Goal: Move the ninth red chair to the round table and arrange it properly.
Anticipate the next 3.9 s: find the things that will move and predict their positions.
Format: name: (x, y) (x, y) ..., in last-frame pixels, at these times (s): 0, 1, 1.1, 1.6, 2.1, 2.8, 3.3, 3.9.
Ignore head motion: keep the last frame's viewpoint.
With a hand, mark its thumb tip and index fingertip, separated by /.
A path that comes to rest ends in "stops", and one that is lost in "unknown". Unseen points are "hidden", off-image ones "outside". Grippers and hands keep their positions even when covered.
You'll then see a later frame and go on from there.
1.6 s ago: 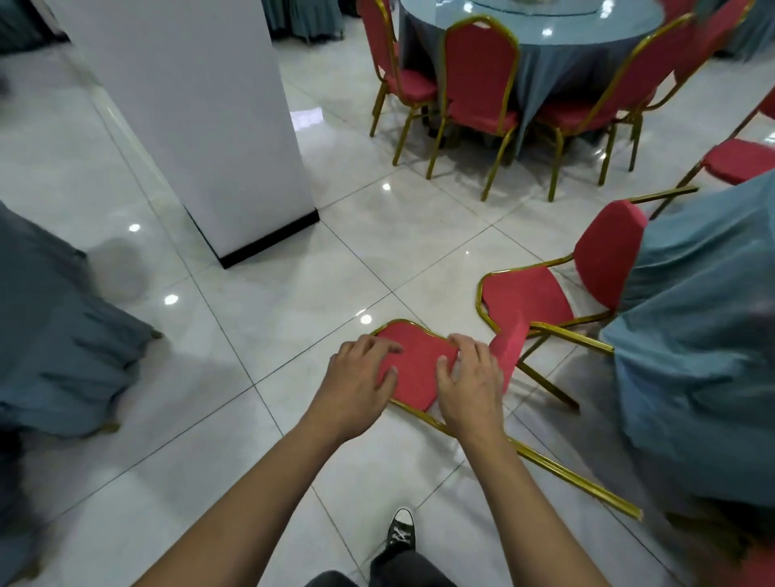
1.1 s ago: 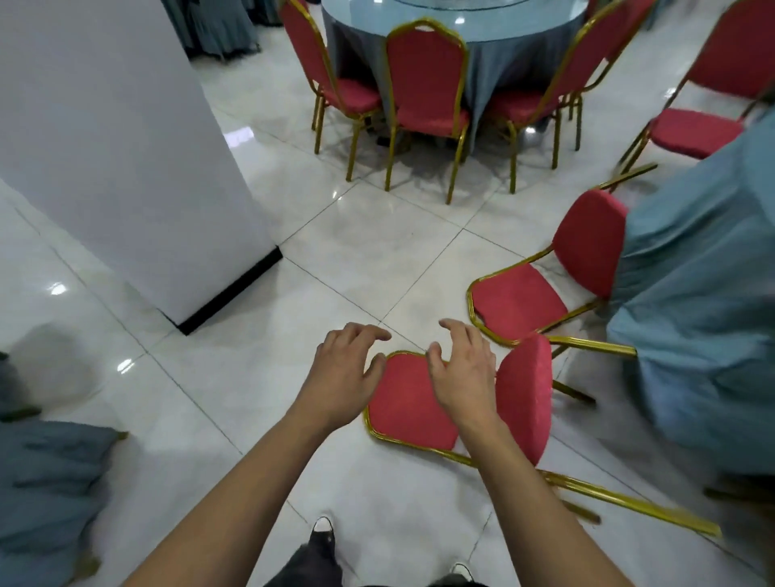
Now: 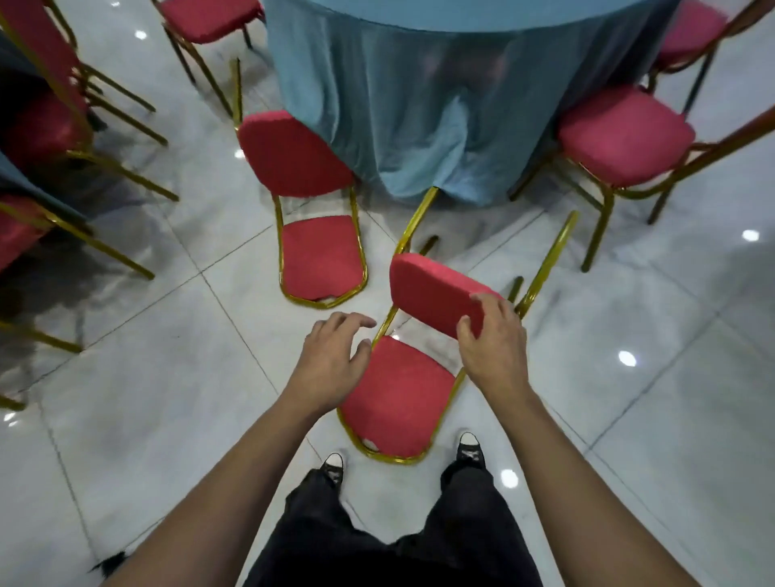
red chair with gold frame: (418, 351) (405, 384) (407, 384) (404, 387) (430, 349) (446, 234) (473, 173) (501, 134)
left hand: (365, 339)/(373, 322) (357, 392)/(357, 374) (359, 395)/(357, 373) (345, 408)/(338, 378) (353, 394)/(344, 391) (404, 243)/(401, 219) (457, 160)/(446, 144) (479, 128)/(471, 114)
right hand: (467, 318)/(472, 299) (417, 425)/(437, 424) (420, 423)/(440, 425) (426, 433)/(453, 437) (517, 440)/(535, 453) (532, 267)/(564, 257) (574, 180)/(604, 175) (595, 122)/(606, 130)

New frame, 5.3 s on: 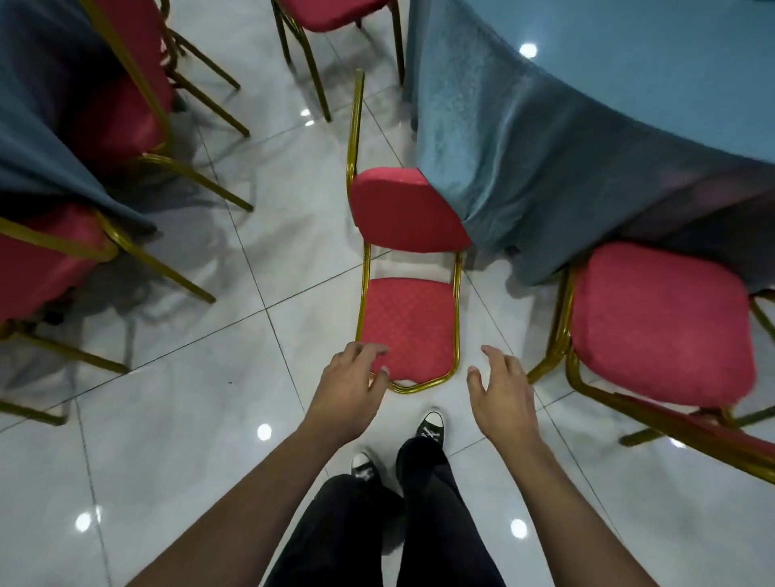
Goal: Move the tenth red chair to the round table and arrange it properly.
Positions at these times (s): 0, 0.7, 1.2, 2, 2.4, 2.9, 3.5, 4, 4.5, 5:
red chair with gold frame: (409, 260) (408, 306) (415, 319) (377, 308) (367, 312) (384, 249) (409, 205) (418, 156) (437, 118) (444, 112)
left hand: (382, 363)/(386, 347) (371, 346)/(371, 331) (371, 344)/(366, 329) (258, 360)/(249, 345) (198, 337)/(211, 326) (248, 232)/(266, 200) (279, 121)/(292, 108) (296, 24)/(309, 10) outside outside
right hand: (472, 365)/(483, 347) (435, 347)/(449, 339) (441, 347)/(459, 345) (406, 406)/(431, 425) (386, 411)/(395, 431) (415, 302)/(446, 313) (410, 192)/(447, 223) (378, 78)/(433, 134) outside/(433, 64) outside/(440, 40)

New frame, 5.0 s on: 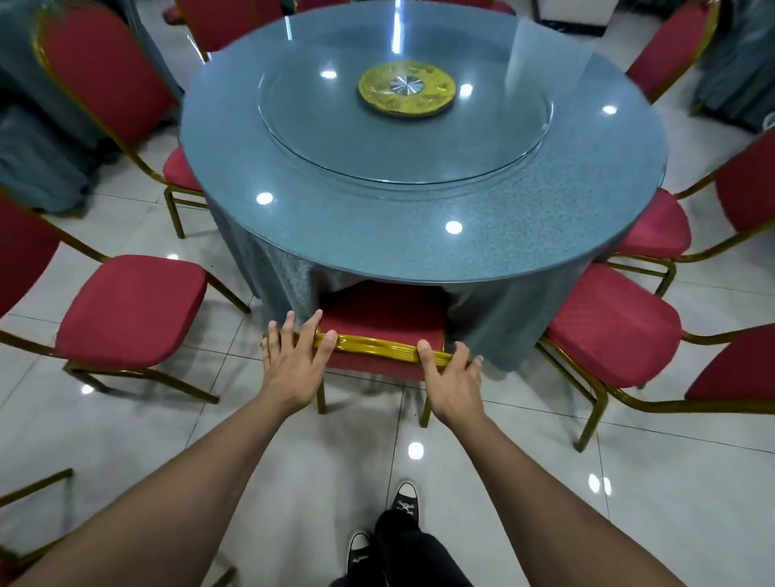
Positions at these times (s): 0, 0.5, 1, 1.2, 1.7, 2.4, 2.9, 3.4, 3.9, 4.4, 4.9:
red chair with gold frame: (624, 339) (624, 339) (624, 339) (624, 339) (624, 339) (639, 334) (615, 350) (577, 331) (550, 327) (559, 319) (568, 320)
left hand: (330, 335)/(318, 312) (411, 363)/(404, 342) (697, 430)/(688, 404) outside outside outside outside outside (765, 342)/(712, 325) outside outside
right hand: (425, 342)/(459, 342) (487, 382)/(496, 363) (746, 452)/(763, 419) outside outside outside outside outside outside outside outside

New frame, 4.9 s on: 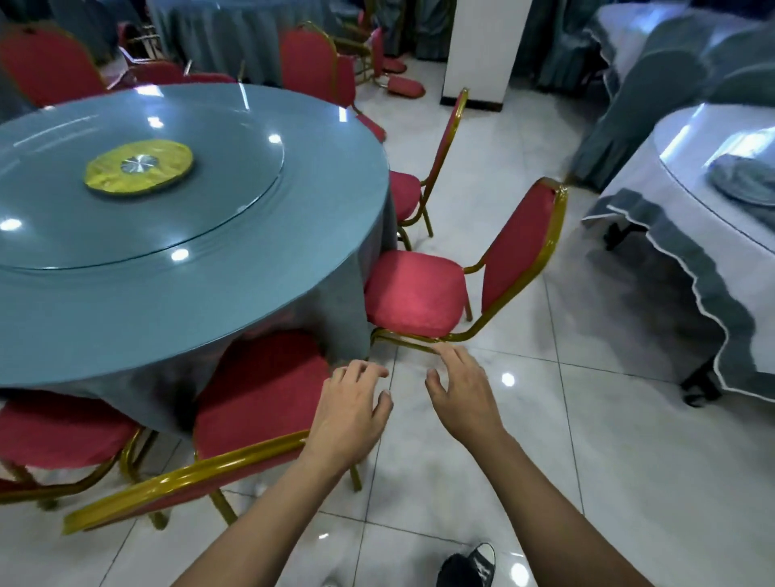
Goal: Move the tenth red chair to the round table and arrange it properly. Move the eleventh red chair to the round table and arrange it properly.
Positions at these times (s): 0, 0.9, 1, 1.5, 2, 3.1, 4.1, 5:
red chair with gold frame: (451, 290) (451, 290) (451, 290) (451, 279) (440, 290) (390, 291) (398, 304) (398, 304)
red chair with gold frame: (421, 188) (421, 188) (421, 188) (421, 188) (421, 188) (421, 188) (421, 188) (407, 173)
left hand: (387, 387)/(388, 370) (589, 257)/(584, 251) (588, 242)/(583, 236) (577, 220)/(559, 216) (565, 207)/(543, 226) (475, 226)/(466, 236) (494, 98)/(491, 103) (464, 96)/(447, 112)
right hand: (429, 368)/(430, 344) (617, 255)/(615, 237) (614, 241)/(611, 224) (580, 197)/(574, 185) (550, 184)/(533, 183) (506, 184)/(482, 188) (496, 97)/(486, 90) (467, 85)/(452, 88)

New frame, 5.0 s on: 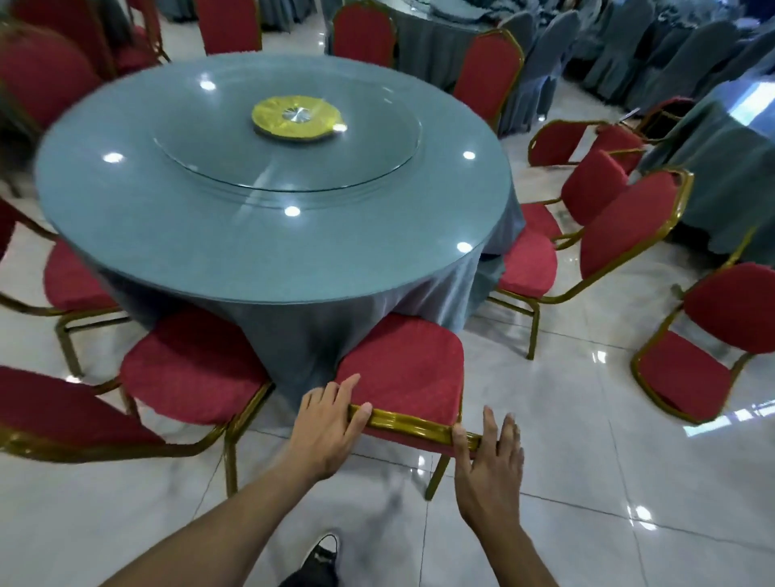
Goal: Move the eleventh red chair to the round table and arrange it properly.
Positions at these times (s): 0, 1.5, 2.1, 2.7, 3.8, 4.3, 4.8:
red chair with gold frame: (557, 257) (557, 257) (557, 257) (557, 257) (600, 232) (621, 248) (628, 252)
left hand: (364, 401)/(357, 376) (460, 377)/(456, 383) (584, 310)/(584, 308) (718, 256)/(714, 255) (690, 207)/(663, 207) (717, 224)/(699, 225) (711, 244)/(700, 237)
right hand: (461, 430)/(488, 406) (532, 356)/(516, 348) (621, 305)/(617, 290) (735, 250)/(728, 238) (680, 170)/(669, 168) (682, 174)/(665, 184) (694, 187)/(689, 202)

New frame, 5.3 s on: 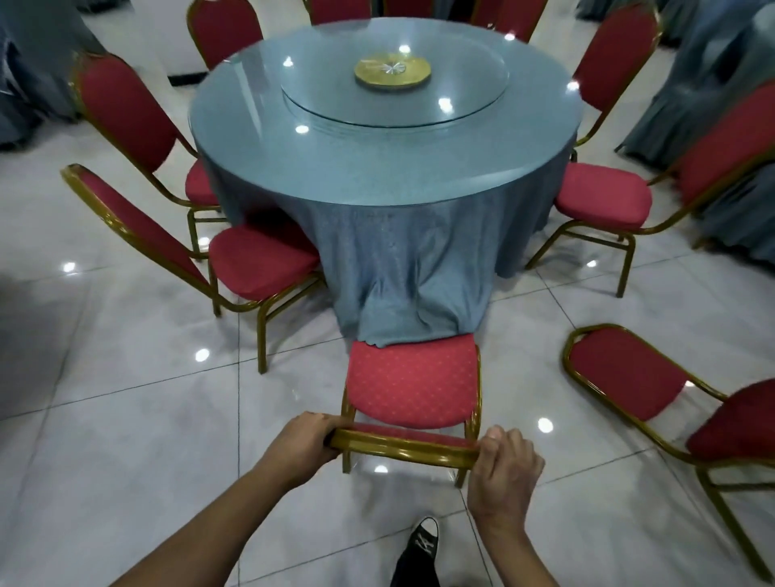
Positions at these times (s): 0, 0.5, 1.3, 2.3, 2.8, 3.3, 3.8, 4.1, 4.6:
red chair with gold frame: (409, 405) (389, 470) (392, 417) (396, 300) (396, 287) (390, 289) (390, 289) (390, 289) hidden
left hand: (341, 450)/(356, 430) outside (311, 512)/(305, 452) (357, 272)/(345, 250) (361, 244)/(349, 231) (448, 211)/(445, 214) (613, 171)/(607, 174) (679, 153)/(673, 155) (715, 114)/(713, 117)
right hand: (499, 438)/(484, 454) outside (451, 509)/(471, 473) (444, 265)/(457, 262) (443, 235)/(452, 237) (492, 221)/(490, 221) (639, 185)/(637, 175) (712, 168)/(708, 160) (745, 124)/(747, 110)

